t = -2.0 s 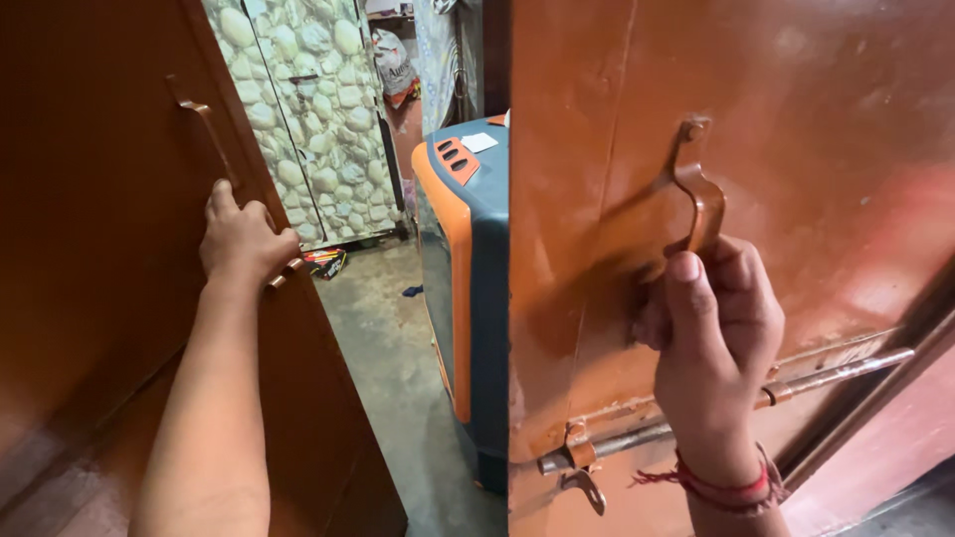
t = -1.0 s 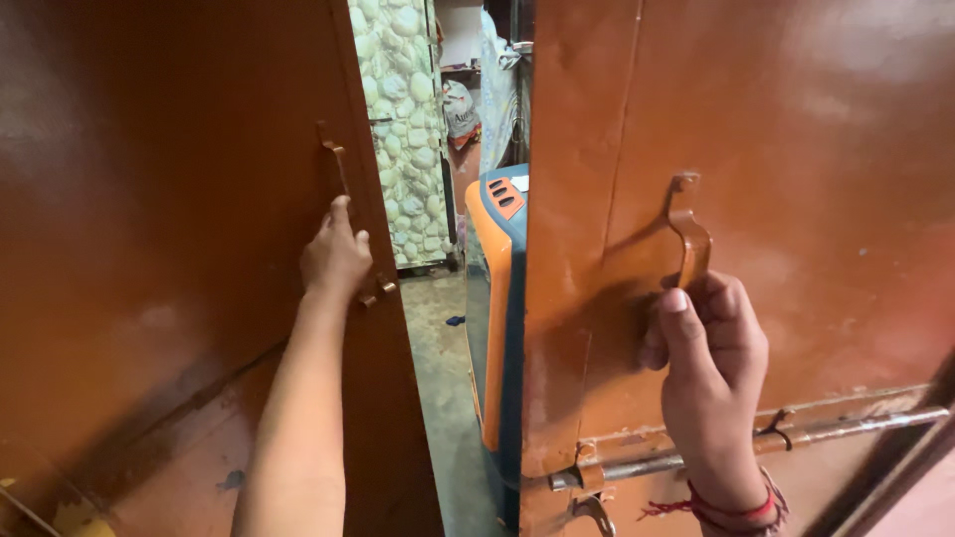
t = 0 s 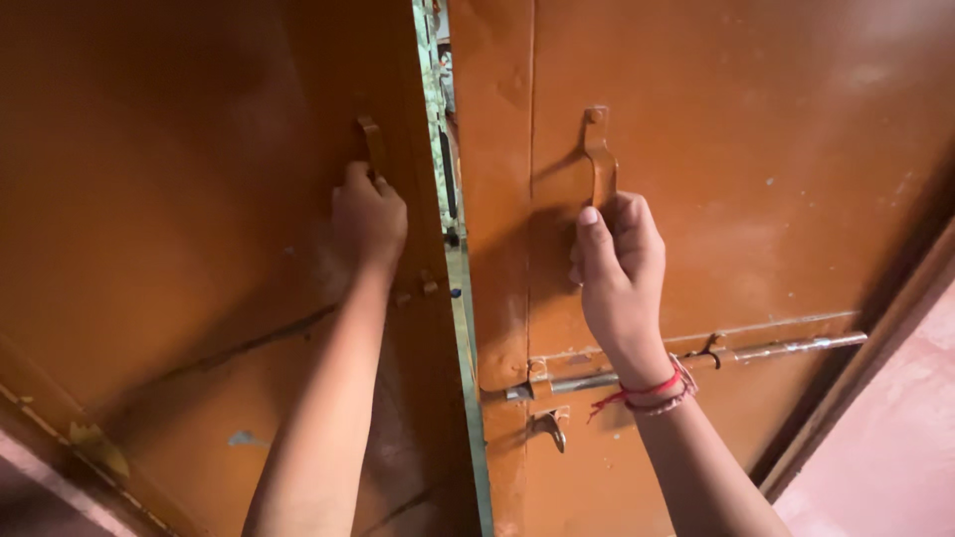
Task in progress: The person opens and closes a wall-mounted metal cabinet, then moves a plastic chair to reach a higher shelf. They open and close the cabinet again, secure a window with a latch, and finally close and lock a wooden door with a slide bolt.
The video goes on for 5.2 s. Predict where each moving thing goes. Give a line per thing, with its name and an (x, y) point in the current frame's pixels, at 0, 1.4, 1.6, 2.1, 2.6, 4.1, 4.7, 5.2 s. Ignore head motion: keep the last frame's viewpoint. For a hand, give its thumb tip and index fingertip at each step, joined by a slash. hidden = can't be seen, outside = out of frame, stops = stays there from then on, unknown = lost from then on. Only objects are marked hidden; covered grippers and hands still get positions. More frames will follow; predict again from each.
brown door leaf with bolt catch: (216, 261) (212, 290) (210, 311) (209, 346) (213, 353) (246, 368) (242, 392) (246, 384)
brown door leaf with slide bolt: (694, 231) (697, 246) (687, 251) (692, 259) (678, 266) stops
metal slide bolt: (694, 362) (694, 362) (694, 362) (694, 362) (669, 366) (629, 360) (636, 373) (641, 371)
left hand: (377, 170)/(372, 175) (380, 186)/(387, 210) (377, 197)/(387, 220) (370, 234)/(380, 265) (365, 237)/(380, 261) (377, 237)/(381, 252) (383, 243)/(385, 253) (376, 236)/(379, 248)
right hand: (588, 210)/(587, 213) (590, 200)/(586, 215) (591, 201)/(587, 214) (589, 204)/(589, 217) (635, 380)/(673, 356) (628, 421)/(654, 429) (624, 417)/(652, 426) (608, 418)/(647, 419)

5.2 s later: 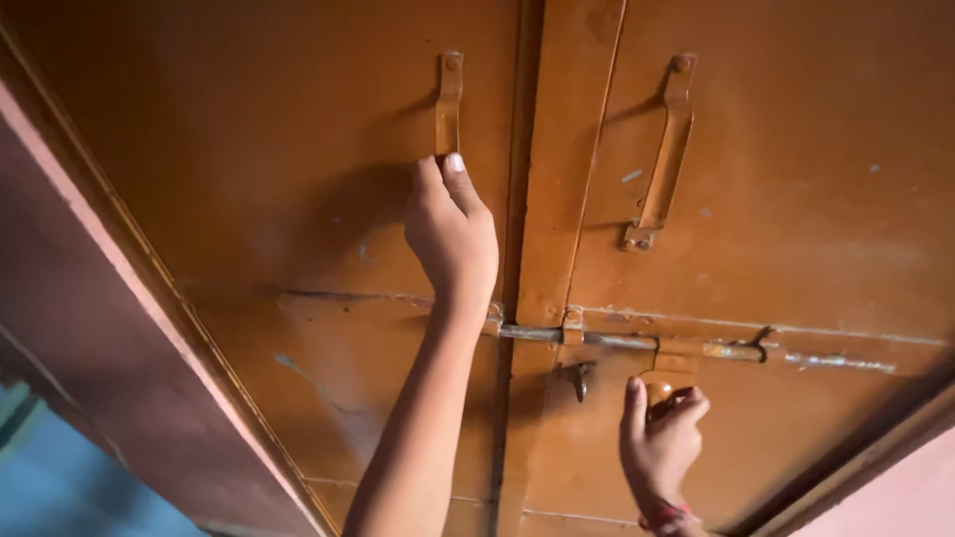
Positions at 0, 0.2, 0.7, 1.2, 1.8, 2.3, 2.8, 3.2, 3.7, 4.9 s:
brown door leaf with bolt catch: (321, 239) (328, 221) (335, 235) (337, 213) (322, 223) (319, 217) (301, 204) (303, 219) (340, 218) (339, 227)
metal slide bolt: (679, 348) (673, 337) (676, 351) (675, 331) (667, 338) (674, 345) (665, 331) (667, 340) (673, 340) (673, 348)
right hand: (627, 373)/(668, 387) (637, 394)/(688, 401) (643, 407)/(694, 417) (650, 388)/(654, 427) (648, 384)/(630, 386) (630, 386)/(640, 409) (624, 380)/(620, 396) (640, 392)/(661, 426) (637, 386)/(656, 424) (633, 373)/(654, 378)

